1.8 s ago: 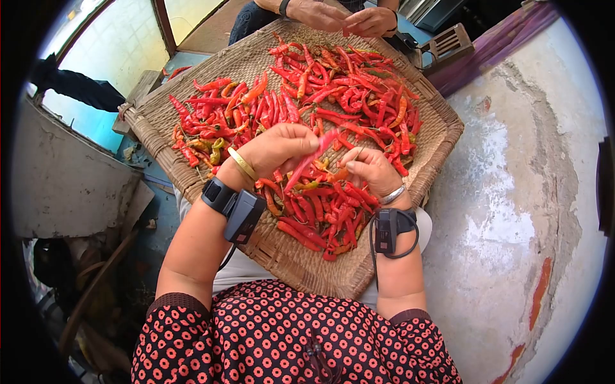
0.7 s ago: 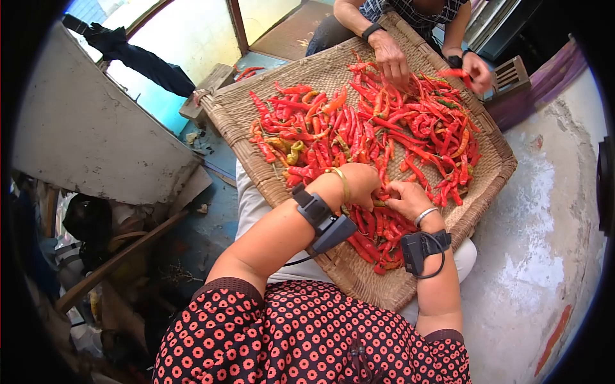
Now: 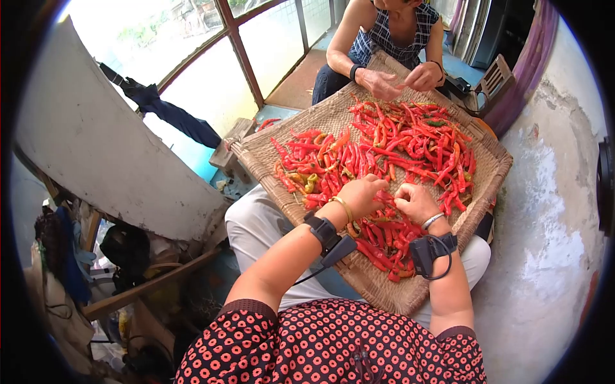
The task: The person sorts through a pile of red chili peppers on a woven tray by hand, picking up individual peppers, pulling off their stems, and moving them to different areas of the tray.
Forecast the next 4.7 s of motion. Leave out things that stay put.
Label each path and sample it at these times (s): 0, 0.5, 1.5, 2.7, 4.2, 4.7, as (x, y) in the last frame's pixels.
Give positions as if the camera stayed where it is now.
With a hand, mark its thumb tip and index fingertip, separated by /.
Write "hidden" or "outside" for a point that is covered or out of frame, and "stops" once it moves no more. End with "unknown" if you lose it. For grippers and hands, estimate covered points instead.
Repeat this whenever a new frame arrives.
slender red chili pepper: hidden hidden hidden hidden (368, 185) (412, 136)
left hand: (382, 204)/(382, 189) (377, 203)/(378, 200) (367, 203)/(365, 197) (366, 196)/(364, 186) (373, 178)/(372, 180) (359, 172)/(359, 160)
right hand: (398, 201)/(400, 200) (387, 210)/(390, 206) (383, 188)/(382, 174) (424, 153)/(425, 146) (384, 173)/(380, 168) (421, 156)/(424, 151)

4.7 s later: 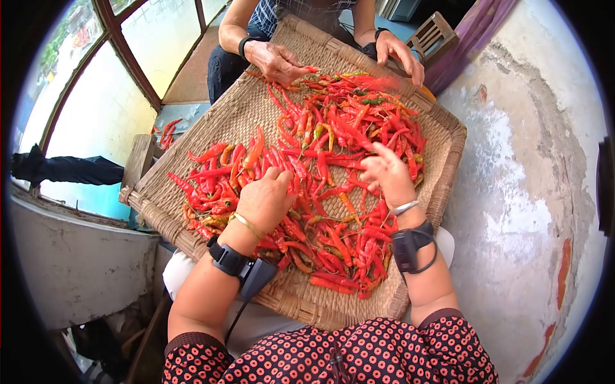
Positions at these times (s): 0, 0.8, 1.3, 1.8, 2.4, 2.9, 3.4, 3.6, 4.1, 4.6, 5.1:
small red chili pepper: hidden hidden hidden hidden hidden hidden (321, 210) (347, 200) hidden hidden hidden
left hand: (290, 198)/(286, 180) (306, 212)/(305, 204) (289, 207)/(296, 197) (300, 214)/(299, 208) (304, 221)/(305, 206) (313, 214)/(315, 210) (321, 227)/(323, 223) (306, 211)/(305, 203) (300, 233)/(300, 225) (301, 242)/(302, 235) (316, 222)/(315, 215)
right hand: (370, 161)/(369, 148) (343, 208)/(343, 203) (324, 214)/(316, 198) (318, 197)/(321, 181) (323, 194)/(327, 187) (365, 168)/(360, 148) (324, 209)/(317, 204) (346, 180)/(340, 172) (321, 237)/(317, 223) (323, 230)/(322, 219) (325, 226)/(326, 218)

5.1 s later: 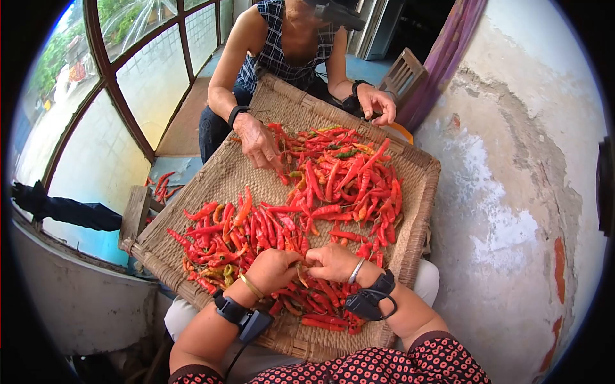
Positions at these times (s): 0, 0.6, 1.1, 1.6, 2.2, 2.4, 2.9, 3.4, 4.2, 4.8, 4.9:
small yellow-orange chili pepper: (301, 273) (311, 222) hidden hidden hidden hidden hidden hidden hidden hidden hidden
long orange-red chili pepper: hidden hidden hidden (300, 269) (312, 194) (319, 198) stops
left hand: (301, 270)/(301, 264) (293, 287)/(296, 276) (292, 296)/(295, 291) (297, 274)/(295, 269) (293, 267)/(288, 259) (293, 273)/(291, 260) (286, 287)/(284, 280) (296, 275)/(293, 270) (308, 274)/(307, 266) (308, 276)/(301, 278) (307, 276)/(300, 279)
right hand: (310, 272)/(311, 265) (315, 240)/(314, 240) (304, 301)/(310, 285) (299, 283)/(304, 270) (346, 209)/(331, 207) (317, 246)/(317, 229) (312, 292)/(309, 280) (320, 253)/(320, 249) (309, 255)/(305, 253) (321, 238)/(316, 237) (315, 245)/(309, 244)

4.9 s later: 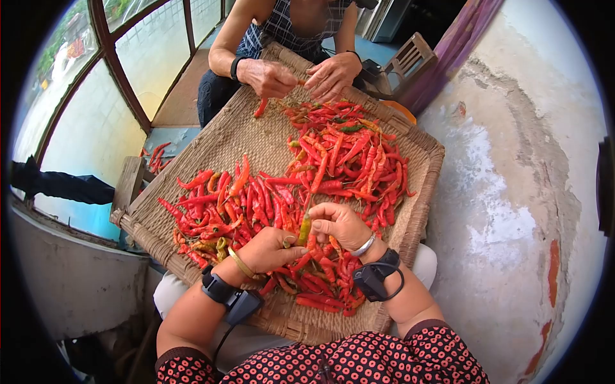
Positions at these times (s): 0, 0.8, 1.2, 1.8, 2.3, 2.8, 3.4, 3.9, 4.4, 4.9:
yellow-green chili pepper: (305, 230) (322, 177) (322, 177) hidden hidden hidden hidden hidden hidden hidden
small green chili pepper: hidden (303, 230) (342, 174) hidden hidden hidden hidden hidden hidden hidden
left hand: (305, 253)/(297, 256) (299, 245)/(299, 250) (297, 264)/(295, 255) (271, 222)/(265, 210) (241, 218)/(236, 213) (278, 226)/(278, 221) (273, 209)/(274, 204) (277, 212)/(279, 204) (276, 243)/(273, 236) (273, 249)/(270, 240)
right hand: (315, 220)/(309, 218) (302, 236)/(295, 229) (335, 198)/(332, 184) (316, 231)/(312, 225) (299, 265)/(298, 252) (299, 260)/(300, 254) (323, 204)/(315, 189) (295, 259)/(296, 258) (306, 251)/(303, 239) (288, 301)/(280, 287)

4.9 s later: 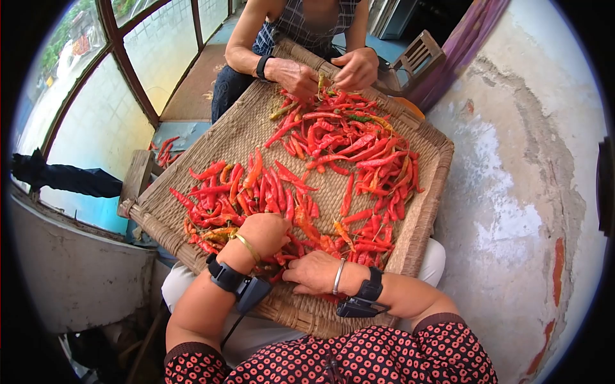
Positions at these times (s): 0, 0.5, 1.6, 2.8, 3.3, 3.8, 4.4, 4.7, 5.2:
left hand: (286, 240)/(282, 231) (286, 241)/(281, 234) (307, 240)/(308, 230) (298, 237)/(295, 229) (292, 252)/(295, 243) (312, 250)/(309, 237) (307, 237)/(300, 242) (283, 186)/(277, 165) (316, 237)/(320, 220)
right hand: (299, 292)/(292, 278) (298, 289)/(293, 276) (316, 240)/(310, 233) (330, 213)/(326, 195) (330, 256)/(329, 241) (318, 225)/(316, 223) (350, 231)/(352, 218) (338, 249)/(338, 235) (322, 236)/(323, 233)

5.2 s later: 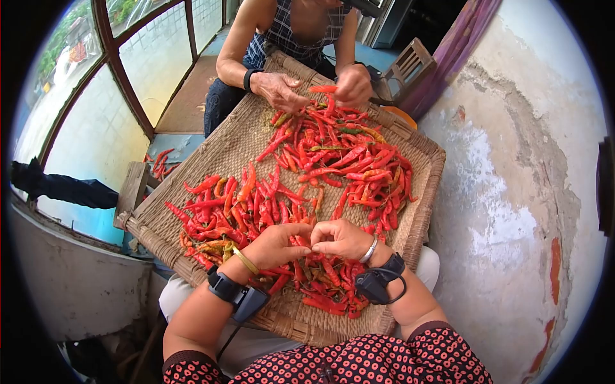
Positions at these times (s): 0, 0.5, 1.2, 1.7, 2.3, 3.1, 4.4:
large red chili pepper: hidden hidden (345, 241) (349, 238) (323, 217) (314, 214) (329, 238)
left hand: (309, 249)/(313, 232) (295, 224)/(295, 227) (303, 248)/(304, 238) (301, 270)/(302, 266) (305, 255)/(308, 219) (303, 231)/(300, 234) (323, 250)/(326, 240)
right hand: (315, 248)/(316, 245) (320, 239)/(317, 232) (356, 252)/(359, 238) (362, 270)/(349, 246) (326, 222)/(326, 213) (323, 217)/(317, 212) (328, 210)/(321, 195)

